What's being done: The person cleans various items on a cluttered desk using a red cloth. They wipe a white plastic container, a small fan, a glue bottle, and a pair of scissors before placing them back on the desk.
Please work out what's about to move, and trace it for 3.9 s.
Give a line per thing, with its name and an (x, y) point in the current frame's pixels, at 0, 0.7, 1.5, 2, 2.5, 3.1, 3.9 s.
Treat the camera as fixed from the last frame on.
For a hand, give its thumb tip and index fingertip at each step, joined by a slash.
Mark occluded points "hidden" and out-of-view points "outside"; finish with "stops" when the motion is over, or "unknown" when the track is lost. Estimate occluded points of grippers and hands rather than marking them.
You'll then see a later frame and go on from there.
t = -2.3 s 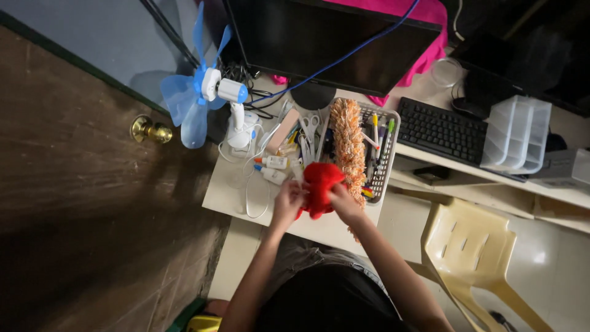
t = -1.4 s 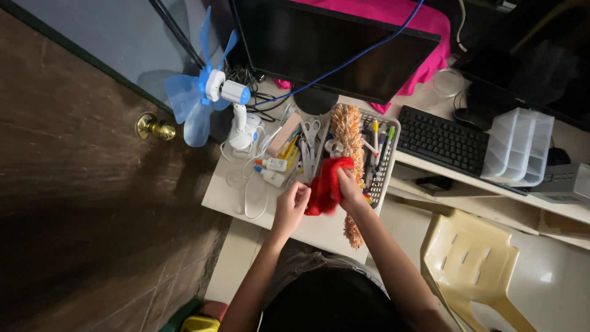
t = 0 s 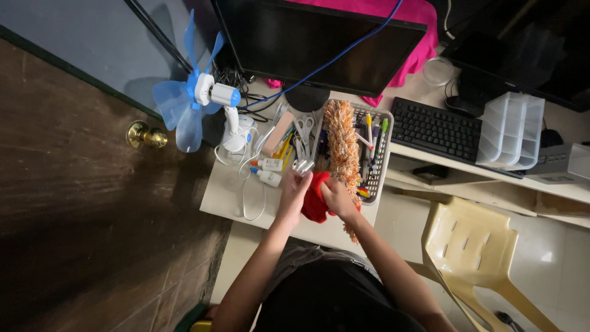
red cloth: (317, 198) (305, 182) (318, 187) (319, 193) (322, 193) (322, 198) (322, 209)
clear plastic container: (302, 172) (308, 212) (298, 200) (300, 192) (303, 194) (299, 201) (307, 191)
left hand: (309, 175)/(305, 177) (307, 184)/(322, 198) (289, 177)/(307, 190) (294, 177)/(304, 187) (297, 181)/(306, 184) (304, 181)/(306, 186) (308, 188)/(309, 184)
right hand: (320, 183)/(319, 190) (317, 177)/(315, 168) (323, 187)/(322, 171) (324, 189)/(323, 172) (325, 191)/(322, 177) (324, 195)/(314, 180) (328, 201)/(316, 182)

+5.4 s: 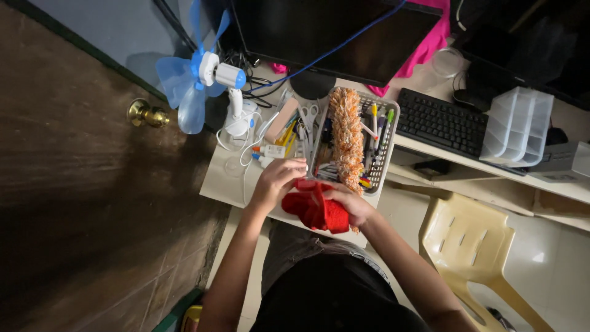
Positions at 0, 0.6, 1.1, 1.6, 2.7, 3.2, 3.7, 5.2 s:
red cloth: (316, 207) (303, 191) (271, 182) (286, 186) (333, 207) (334, 205) (324, 194) (307, 180)
clear plastic container: (301, 170) (242, 190) (226, 179) (219, 170) (224, 177) stops
white pen-like stick: (303, 143) (303, 143) (303, 143) (303, 143) (303, 143) (313, 127) (305, 127) (282, 166)
left hand: (297, 177)/(305, 174) (240, 178)/(234, 173) (225, 174)/(219, 171) (219, 163)/(215, 153) (309, 157)/(306, 138) (313, 146)/(311, 136) (308, 140)/(303, 139) (307, 187)/(304, 182)
right hand: (322, 196)/(306, 185) (310, 172)/(306, 159) (262, 182)/(262, 165) (296, 180)/(296, 170) (348, 210)/(352, 199) (356, 208)/(350, 199) (345, 188)/(335, 180) (299, 164)/(303, 164)

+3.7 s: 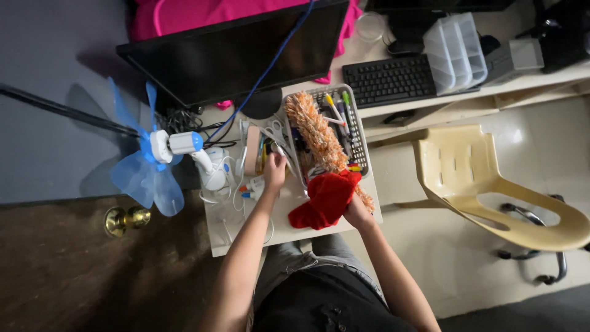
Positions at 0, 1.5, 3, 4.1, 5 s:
red cloth: (326, 199) (306, 198) (300, 205) (383, 182) (351, 200)
white pen-like stick: (281, 155) (297, 209) (269, 203) (301, 210) (290, 206)
left hand: (285, 154)/(280, 155) (310, 205)/(305, 201) (285, 203)/(284, 207) (280, 208)/(277, 206) (270, 211)/(274, 211)
right hand: (342, 185)/(329, 180) (292, 188)/(295, 184) (301, 197)/(296, 202) (425, 170)/(411, 157) (362, 192)/(349, 192)

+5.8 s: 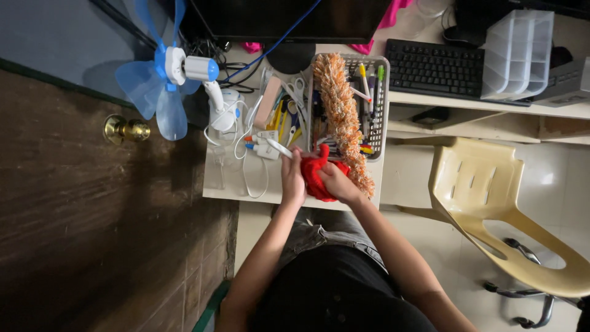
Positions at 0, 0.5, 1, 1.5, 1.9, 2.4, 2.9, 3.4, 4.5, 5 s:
red cloth: (319, 173) (315, 169) (314, 164) (313, 162) (311, 159) (364, 167) (369, 167) (382, 169) (335, 151) (331, 152)
white pen-like stick: (280, 148) (279, 131) (277, 127) (275, 125) (274, 128) (279, 174) (291, 171) (288, 174) stops
white pen-like stick: (308, 123) (308, 123) (308, 123) (308, 123) (308, 123) (308, 123) (308, 123) (310, 140) (342, 175) (337, 175)
left hand: (298, 152)/(304, 151) (290, 135)/(298, 133) (291, 127)/(296, 128) (288, 121)/(294, 126) (280, 114)/(287, 118) (286, 168)/(288, 169) (296, 176)/(294, 177) (314, 159)/(306, 161) (339, 195)/(331, 197) (341, 190)/(332, 192)
right hand: (315, 172)/(308, 175) (313, 163)/(305, 159) (312, 156)/(306, 149) (314, 153)/(309, 150) (314, 146)/(308, 146) (393, 152)/(373, 146) (402, 161)/(384, 149) (422, 170)/(400, 153) (355, 132)/(349, 130) (348, 142)/(340, 139)

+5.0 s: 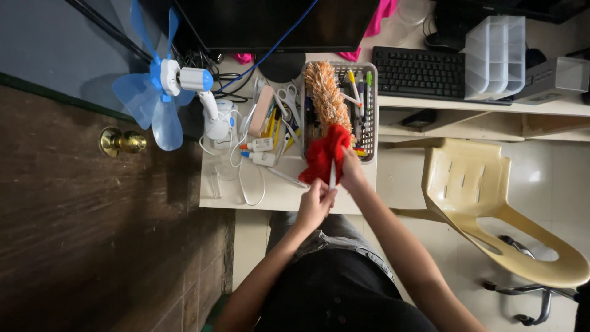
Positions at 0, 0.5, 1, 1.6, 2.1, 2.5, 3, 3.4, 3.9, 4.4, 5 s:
red cloth: (325, 156) (334, 157) (306, 180) (325, 181) (360, 170) (368, 166) (367, 160) (352, 160) (348, 157) (316, 162) (327, 159)
white pen-like stick: (333, 175) (338, 189) (288, 177) (296, 177) (285, 175) (292, 173) (300, 183) (289, 183) stops
glue bottle with orange cap: (260, 145) (260, 145) (260, 145) (260, 145) (260, 145) (260, 145) (260, 145) (260, 145) (268, 144) (304, 143) (311, 149)
left hand: (337, 191)/(329, 194) (327, 183)/(327, 190) (284, 151)/(285, 152) (254, 172)/(255, 167) (262, 173)/(263, 169) (267, 177)/(261, 167) (286, 186)/(290, 178) (268, 165)/(268, 152) (265, 154)/(263, 143) (308, 148)/(303, 143) (315, 165)/(309, 146)
right hand: (342, 145)/(334, 143) (340, 152)/(330, 156) (313, 184)/(302, 179) (336, 174)/(330, 176) (383, 148)/(371, 136) (396, 146)/(378, 137) (396, 144)/(378, 136) (374, 161)/(354, 145) (365, 150)/(348, 144) (314, 164)/(311, 146) (329, 158)/(323, 144)

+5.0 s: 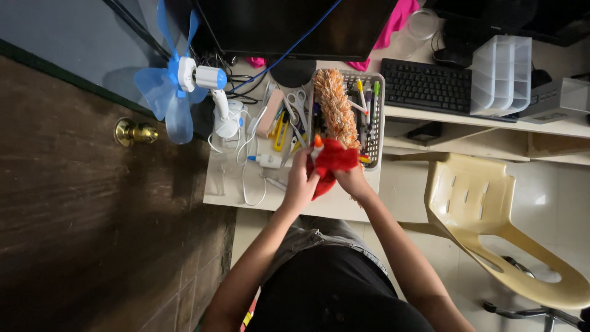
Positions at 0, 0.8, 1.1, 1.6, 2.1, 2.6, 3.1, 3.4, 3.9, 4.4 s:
red cloth: (330, 163) (348, 154) (356, 157) (355, 164) (353, 165) (338, 166) (320, 167) (306, 161) (326, 156) (335, 151)
glue bottle with orange cap: (315, 152) (264, 171) (248, 173) (249, 147) stops
glue bottle with blue cap: (268, 160) (268, 160) (268, 160) (268, 160) (268, 160) (269, 144) (276, 145) (303, 150) (320, 161) (322, 149)
left hand: (319, 168)/(313, 149) (270, 176)/(264, 165) (255, 174)/(246, 174) (256, 152)/(248, 142) (259, 164)/(243, 150) (275, 157)/(264, 162) (286, 160)/(276, 164) (316, 183)/(301, 168) (323, 181)/(313, 168) (314, 174)/(314, 165)
right hand: (332, 162)/(328, 149) (376, 140)/(360, 134) (397, 141)/(373, 132) (395, 144)/(375, 138) (390, 145)/(364, 139) (366, 150)/(339, 146) (329, 154)/(317, 152) (306, 160)/(305, 150) (334, 149)/(329, 156) (354, 144)/(331, 138)

